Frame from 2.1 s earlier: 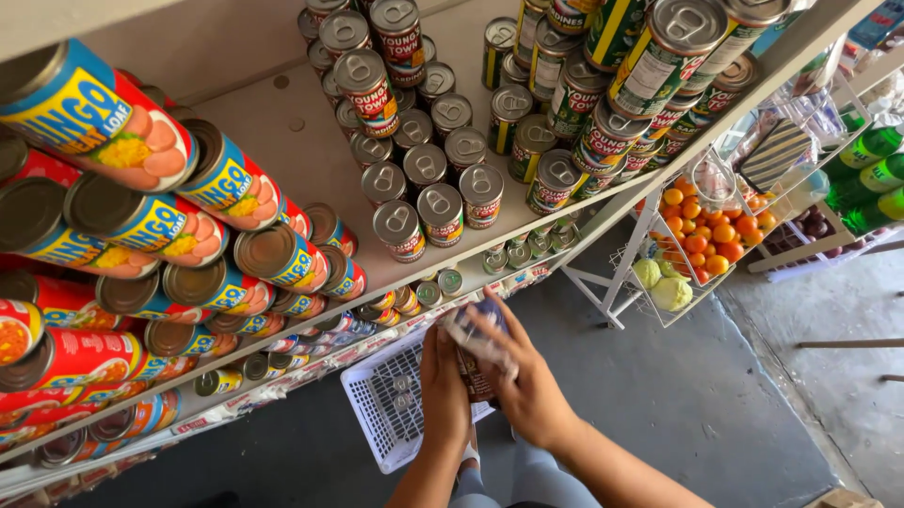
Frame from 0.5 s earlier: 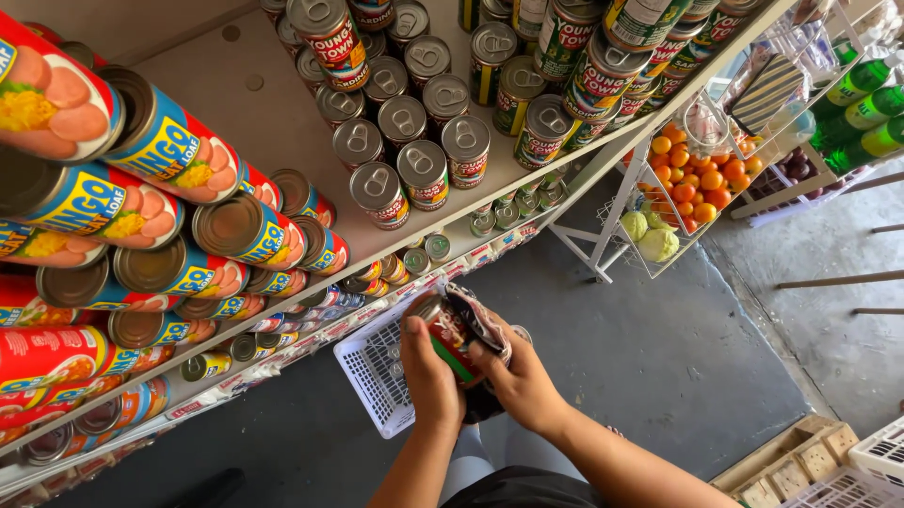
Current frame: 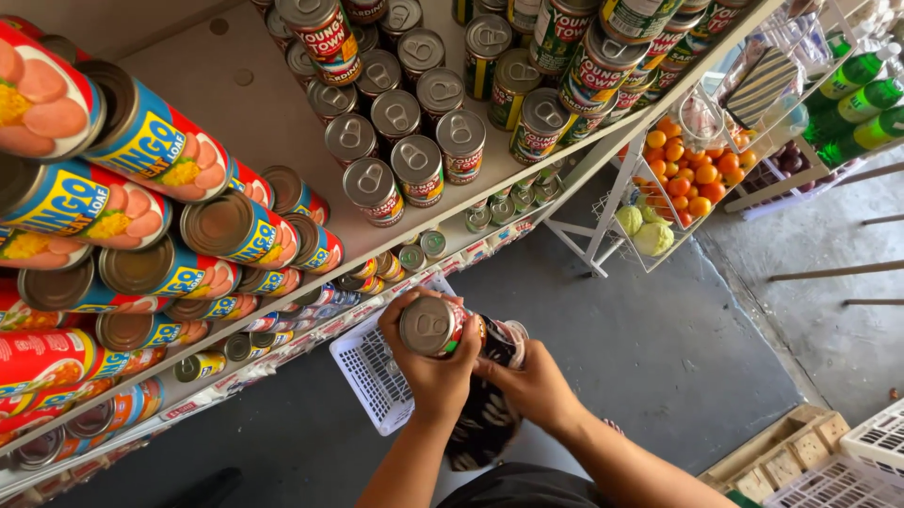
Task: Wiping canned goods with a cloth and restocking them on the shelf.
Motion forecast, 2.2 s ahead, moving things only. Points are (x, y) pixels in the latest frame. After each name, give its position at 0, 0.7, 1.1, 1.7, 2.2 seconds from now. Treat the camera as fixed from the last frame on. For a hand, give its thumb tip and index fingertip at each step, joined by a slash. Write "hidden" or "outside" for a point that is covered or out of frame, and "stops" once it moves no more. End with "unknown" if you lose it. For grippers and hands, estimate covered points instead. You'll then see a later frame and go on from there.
dark blue leaf-patterned cloth: (487, 395) (488, 331) (494, 339) (478, 281) (494, 233)
red Young's Town sardine can: (441, 329) (456, 337) (452, 336) (418, 214) (419, 152)
left hand: (477, 321)/(416, 296) (490, 350)/(434, 279) (493, 352)/(434, 277) (451, 230)/(393, 165) (417, 184)/(364, 110)
right hand: (478, 363)/(473, 354) (509, 361)/(460, 314) (509, 365)/(466, 324) (451, 275)/(458, 200) (430, 215)/(423, 128)

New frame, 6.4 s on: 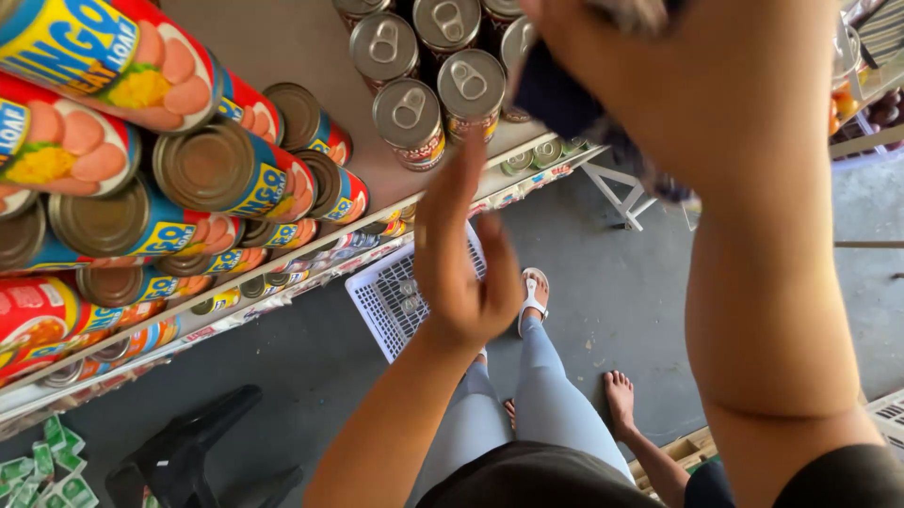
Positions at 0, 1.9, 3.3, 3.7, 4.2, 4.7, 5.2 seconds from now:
dark blue leaf-patterned cloth: (586, 99) (541, 375) (486, 503) (477, 452) (557, 429) (534, 399) (512, 343)
red Young's Town sardine can: hidden (442, 313) (426, 475) (429, 437) (499, 412) (485, 307) (476, 334)
left hand: (486, 212)/(471, 153) (446, 323)/(430, 297) outside/(455, 430) (467, 472)/(459, 383) (526, 427)/(503, 341) (527, 343)/(492, 293) (436, 337)/(456, 292)
right hand: (571, 32)/(593, 23) (546, 350)/(526, 356) outside/(448, 502) (475, 485)/(441, 446) (557, 463)/(516, 432) (566, 431)/(514, 396) (512, 365)/(479, 328)

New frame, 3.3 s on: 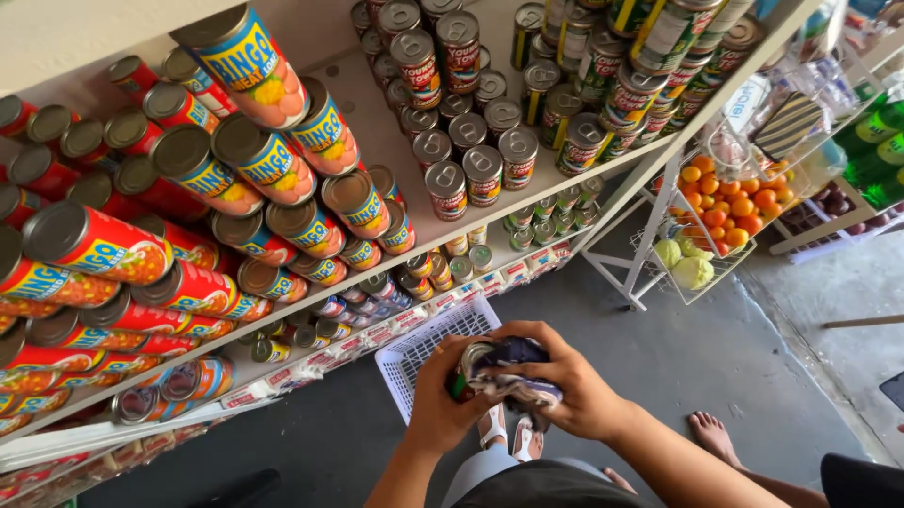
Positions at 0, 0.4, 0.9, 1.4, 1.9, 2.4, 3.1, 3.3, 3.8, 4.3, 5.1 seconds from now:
dark blue leaf-patterned cloth: (517, 373) (506, 338) (557, 306) (540, 287) (522, 275) (533, 284) (535, 295) (533, 318) (539, 307) (586, 265) (527, 243)
red Young's Town sardine can: (472, 371) (470, 354) (522, 337) (505, 276) (499, 314) (499, 294) (496, 258) (491, 260) (487, 257) (484, 261) (508, 257)
left hand: (507, 397)/(489, 347) (501, 364)/(489, 326) (540, 335)/(517, 299) (535, 297)/(506, 273) (467, 314)/(479, 287) (458, 302)/(473, 278) (512, 257)/(470, 243) (517, 260)/(465, 242) (513, 257)/(463, 242) (473, 256)/(460, 243) (486, 251)/(478, 236)
right hand: (513, 395)/(490, 372) (507, 363)/(481, 336) (561, 331)/(531, 310) (564, 312)/(526, 281) (524, 291)/(499, 265) (524, 287)/(506, 269) (538, 255)/(505, 274) (535, 269)/(508, 281) (532, 270)/(509, 272) (592, 223)/(565, 227) (516, 259)/(511, 217)

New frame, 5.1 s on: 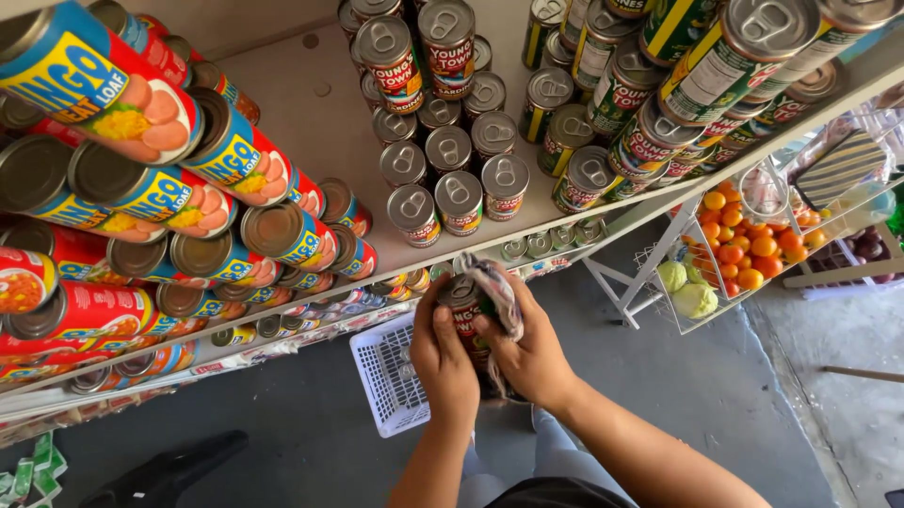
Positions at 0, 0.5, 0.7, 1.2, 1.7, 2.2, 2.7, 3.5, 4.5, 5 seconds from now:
dark blue leaf-patterned cloth: (494, 303) (506, 325) (526, 336) (517, 211) (481, 168) (489, 167) (488, 166) (560, 276) (543, 435) (531, 422)
red Young's Town sardine can: (468, 319) (474, 321) (480, 327) (451, 185) (401, 107) (408, 109) (407, 106) (447, 112) stops
left hand: (443, 308)/(443, 280) (475, 319)/(452, 281) (449, 309)/(454, 275) (420, 189)/(420, 136) (412, 135)/(368, 98) (410, 132)/(368, 92) (415, 140)/(376, 96) (445, 309)/(419, 282) (431, 386)/(415, 376) (431, 378)/(414, 373)
right hand: (478, 321)/(483, 267) (500, 309)/(482, 284) (510, 294)/(498, 266) (457, 249)/(469, 146) (424, 151)/(434, 59) (429, 142)/(440, 55) (432, 144)/(453, 55) (523, 271)/(546, 237) (538, 442)/(539, 424) unknown

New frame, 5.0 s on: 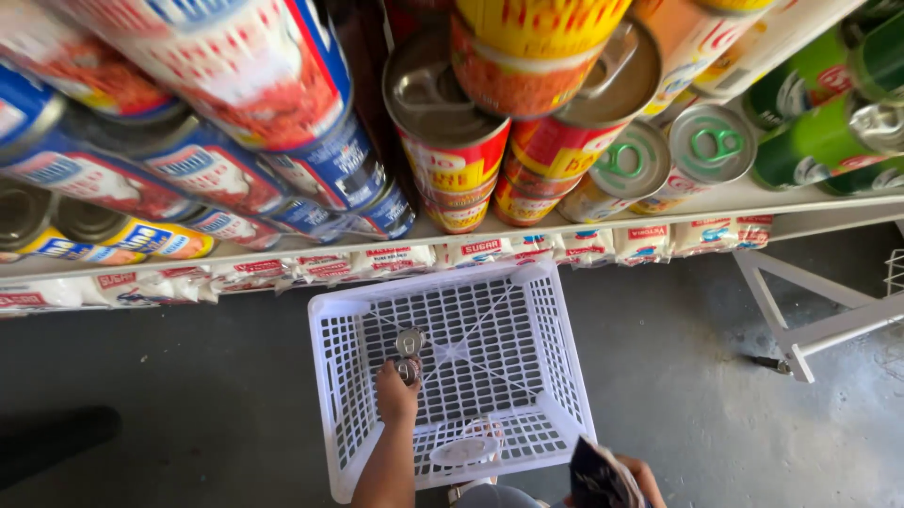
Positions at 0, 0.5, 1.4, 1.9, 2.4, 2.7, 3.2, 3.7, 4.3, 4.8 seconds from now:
red Young's Town sardine can: (407, 371) (427, 448) hidden hidden hidden hidden hidden hidden hidden hidden
left hand: (417, 379)/(393, 364) (440, 472)/(412, 409) unknown

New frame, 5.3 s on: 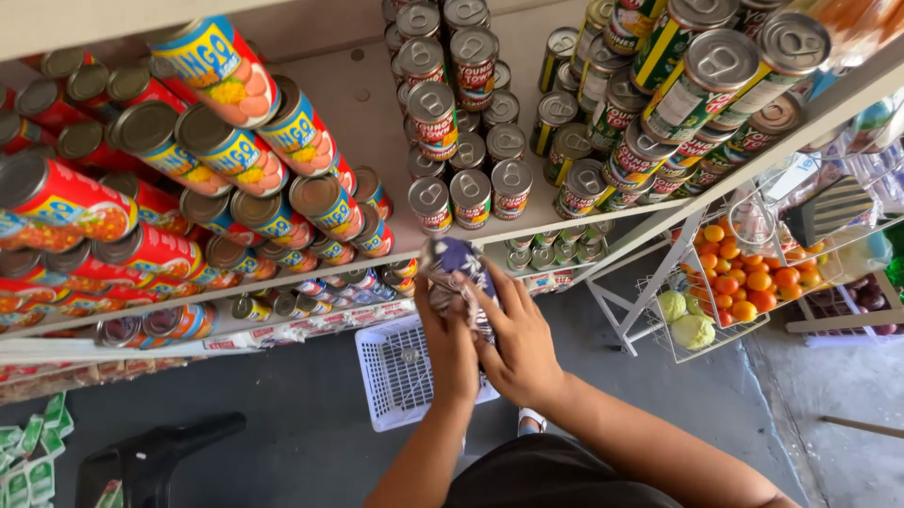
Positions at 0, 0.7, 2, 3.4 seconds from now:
dark blue leaf-patterned cloth: (458, 275) (488, 328) (493, 339) (500, 306)
red Young's Town sardine can: (449, 301) (457, 309) (439, 306) (479, 313)
left hand: (453, 300)/(430, 273) (445, 305)/(449, 276) (456, 306)/(408, 280) (528, 331)/(443, 243)
right hand: (472, 325)/(465, 269) (480, 305)/(469, 288) (474, 327)/(469, 329) (521, 321)/(494, 300)

